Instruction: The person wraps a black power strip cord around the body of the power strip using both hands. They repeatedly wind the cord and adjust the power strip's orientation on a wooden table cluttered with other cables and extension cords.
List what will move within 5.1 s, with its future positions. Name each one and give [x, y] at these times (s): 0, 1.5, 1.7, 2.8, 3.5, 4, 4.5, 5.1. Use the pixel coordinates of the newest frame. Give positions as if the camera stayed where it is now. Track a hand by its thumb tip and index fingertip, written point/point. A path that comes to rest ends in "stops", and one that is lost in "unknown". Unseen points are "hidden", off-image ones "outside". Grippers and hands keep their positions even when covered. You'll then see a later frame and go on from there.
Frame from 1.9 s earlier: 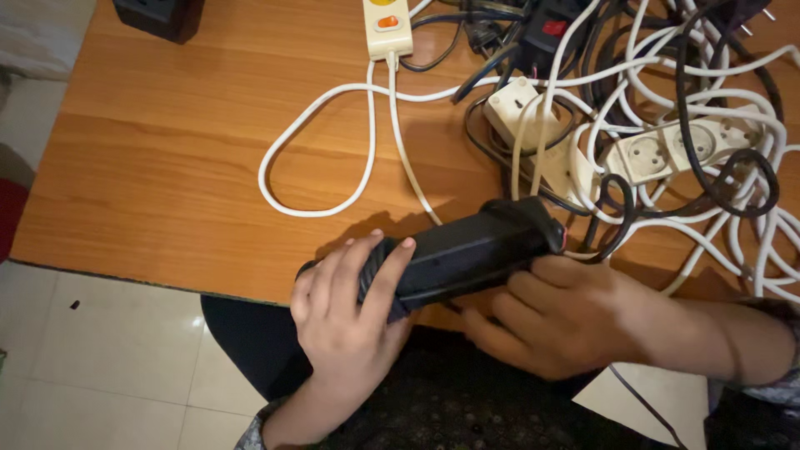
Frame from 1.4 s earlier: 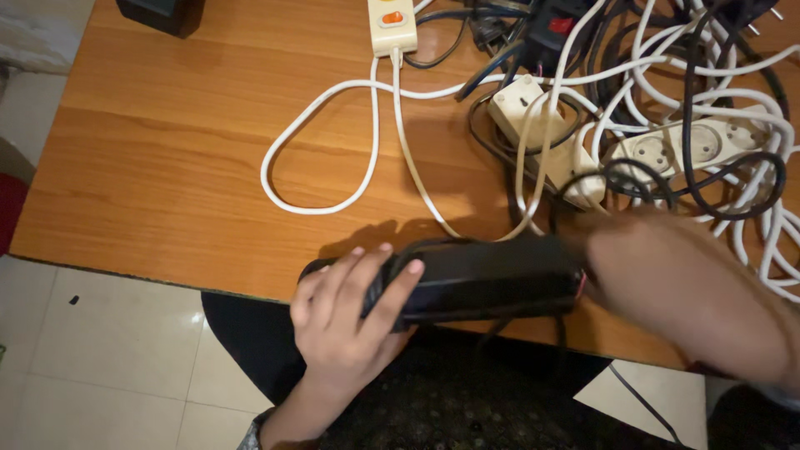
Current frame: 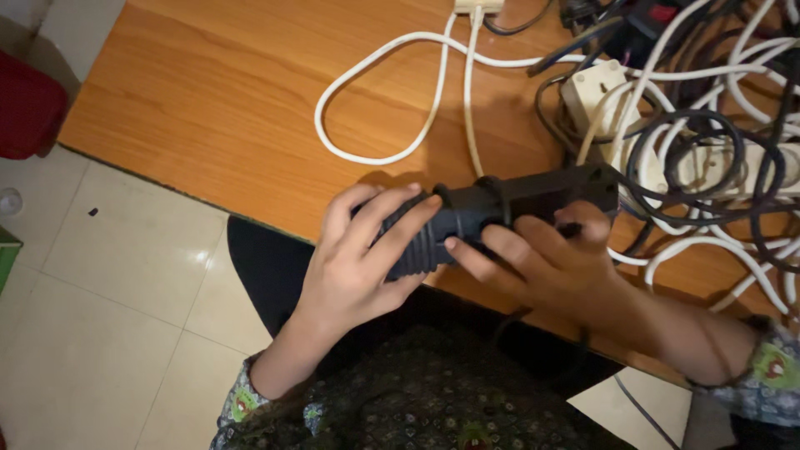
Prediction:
black power strip with red switch and cord: [481, 219] [530, 269] [519, 190] [532, 176] [517, 167] [541, 190] [547, 208] [471, 161]
left hand: [427, 269]/[431, 204] [406, 361]/[480, 255] [376, 350]/[434, 186] [453, 317]/[462, 154] [460, 301]/[451, 151] [447, 302]/[451, 161] [435, 320]/[481, 190] [411, 293]/[411, 167]
right hand: [474, 252]/[451, 243] [581, 178]/[585, 132] [539, 226]/[541, 211] [577, 199]/[570, 162] [556, 214]/[563, 199] [545, 232]/[531, 214] [544, 196]/[528, 176] [531, 275]/[591, 220]

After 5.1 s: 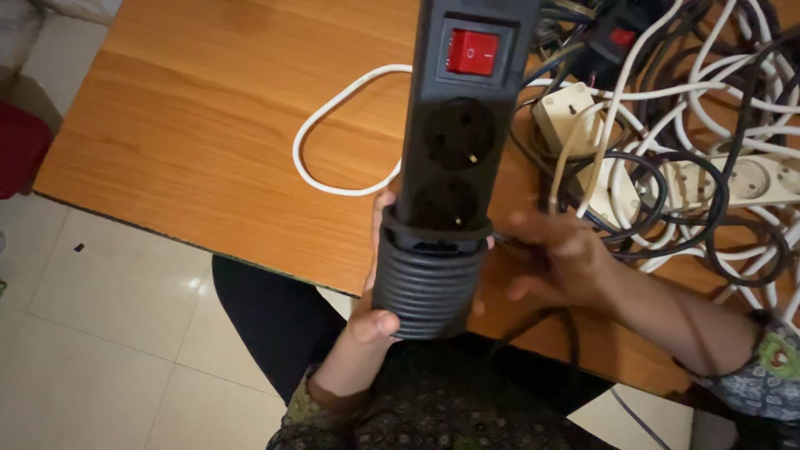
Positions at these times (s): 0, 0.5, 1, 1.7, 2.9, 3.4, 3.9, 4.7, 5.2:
black power strip with red switch and cord: [448, 188] [473, 197] [469, 179] [458, 174] [470, 172] [466, 171] [464, 179] [473, 169] [460, 169]
left hand: [392, 320]/[389, 195] [405, 329]/[410, 209] [429, 305]/[418, 202] [416, 274]/[409, 198] [478, 287]/[423, 208] [479, 280]/[427, 203] [481, 278]/[432, 215] [478, 281]/[414, 178] [466, 285]/[410, 186]
right hand: [513, 294]/[563, 241] [524, 291]/[526, 231] [508, 259]/[529, 229] [495, 312]/[501, 225] [499, 293]/[512, 216] [497, 290]/[514, 220] [494, 285]/[513, 221] [492, 287]/[503, 216] [489, 291]/[497, 221]

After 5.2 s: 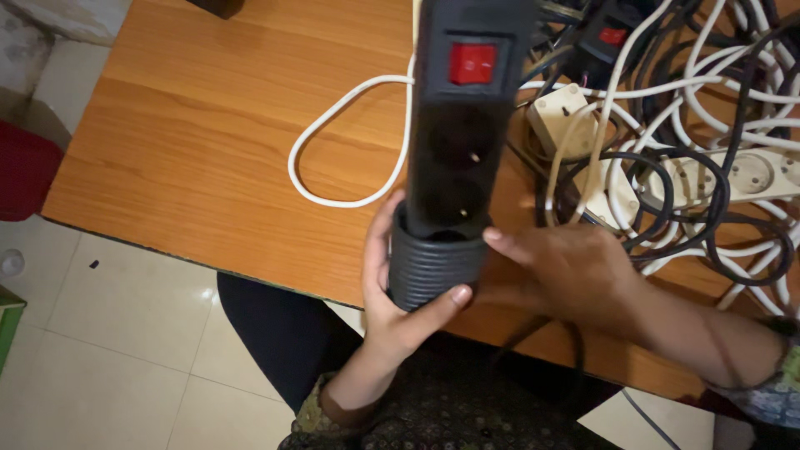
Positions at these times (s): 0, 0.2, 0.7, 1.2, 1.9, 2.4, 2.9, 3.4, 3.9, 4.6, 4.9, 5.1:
black power strip with red switch and cord: [452, 175] [446, 176] [453, 182] [460, 175] [484, 180] [488, 186] [500, 186] [541, 212] [526, 258] stops
left hand: [462, 291]/[403, 194] [451, 295]/[401, 190] [460, 299]/[403, 197] [469, 282]/[411, 191] [479, 287]/[429, 211] [480, 298]/[445, 231] [474, 305]/[439, 227] [484, 345]/[457, 225] [499, 339]/[482, 267] [494, 344]/[497, 276] [485, 346]/[495, 277] [483, 346]/[494, 275]
right hand: [489, 296]/[491, 226] [535, 267]/[520, 204] [532, 237]/[533, 204] [579, 257]/[533, 216] [562, 259]/[532, 248] [564, 242]/[521, 231] [541, 309]/[509, 269] [550, 312]/[509, 280] [499, 226]/[503, 178] [456, 210]/[456, 169] [486, 238]/[482, 175] [483, 225]/[485, 180]

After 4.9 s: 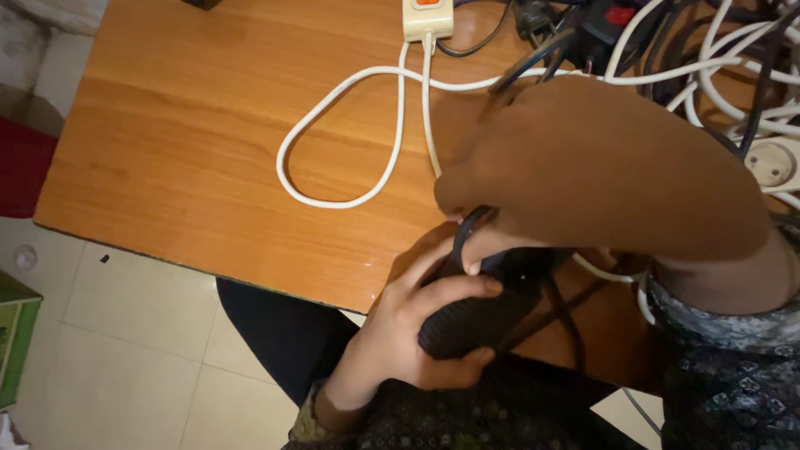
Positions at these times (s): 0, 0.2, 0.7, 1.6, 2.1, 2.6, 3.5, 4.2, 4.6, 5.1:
black power strip with red switch and cord: [522, 262] [524, 261] [532, 251] [523, 289] [443, 247] [420, 213] [399, 216] [415, 193] [455, 199] [478, 226]
left hand: [482, 357]/[490, 287] [480, 357]/[489, 284] [480, 354]/[495, 285] [441, 393]/[446, 336] [421, 369]/[386, 295] [426, 339]/[376, 267] [444, 336]/[358, 237] [454, 308]/[369, 220] [469, 311]/[407, 202] [462, 327]/[438, 211]
right hand: [480, 245]/[475, 176] [476, 232]/[478, 183] [575, 158]/[567, 107] [467, 200]/[445, 194] [489, 198]/[469, 177] [470, 242]/[466, 176] [459, 259]/[463, 215] [567, 310]/[559, 279] [531, 285]/[515, 255] [491, 298]/[482, 267]

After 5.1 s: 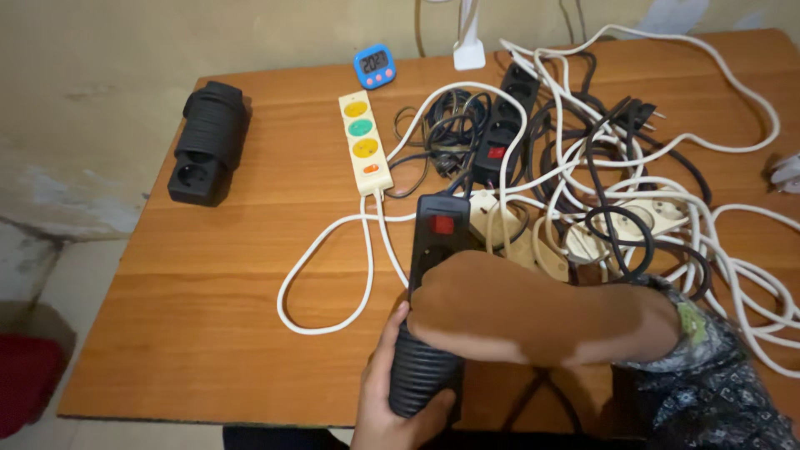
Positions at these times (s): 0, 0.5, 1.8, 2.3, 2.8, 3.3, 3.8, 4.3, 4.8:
black power strip with red switch and cord: [432, 306] [438, 339] [449, 341] [448, 337] [445, 334] [442, 335] [442, 340] [445, 347] [447, 349]
left hand: [445, 397]/[405, 305] [438, 407]/[409, 317] [426, 400]/[411, 324] [428, 400]/[411, 322] [417, 389]/[405, 315] [415, 386]/[403, 315] [415, 401]/[408, 322] [414, 400]/[411, 329] [418, 406]/[413, 332]
right hand: [449, 352]/[439, 331] [446, 355]/[437, 337] [437, 342]/[430, 334] [437, 341]/[432, 330] [434, 339]/[428, 330] [433, 338]/[430, 328] [432, 336]/[429, 327] [429, 328]/[430, 317] [433, 330]/[433, 319]

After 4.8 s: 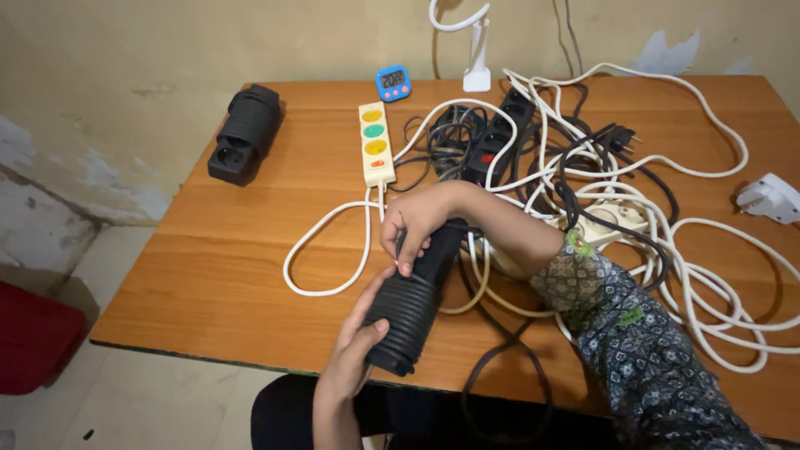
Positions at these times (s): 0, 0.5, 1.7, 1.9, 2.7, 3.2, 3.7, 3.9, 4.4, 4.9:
black power strip with red switch and cord: [416, 290] [419, 290] [427, 289] [427, 287] [425, 290] [405, 301] [425, 296] [429, 299] [475, 353] [524, 319]
left hand: [384, 326]/[390, 275] [387, 325]/[391, 273] [403, 328]/[402, 274] [402, 327]/[399, 275] [404, 328]/[398, 277] [396, 342]/[382, 277] [406, 362]/[396, 292] [407, 372]/[402, 296] [402, 398]/[429, 337] [439, 392]/[473, 310]
right hand: [406, 274]/[408, 269] [407, 273]/[411, 267] [420, 273]/[415, 270] [419, 273]/[415, 268] [422, 277]/[410, 273] [409, 290]/[403, 269] [436, 297]/[439, 266] [450, 301]/[442, 279] [483, 329]/[492, 289] [476, 305]/[477, 289]

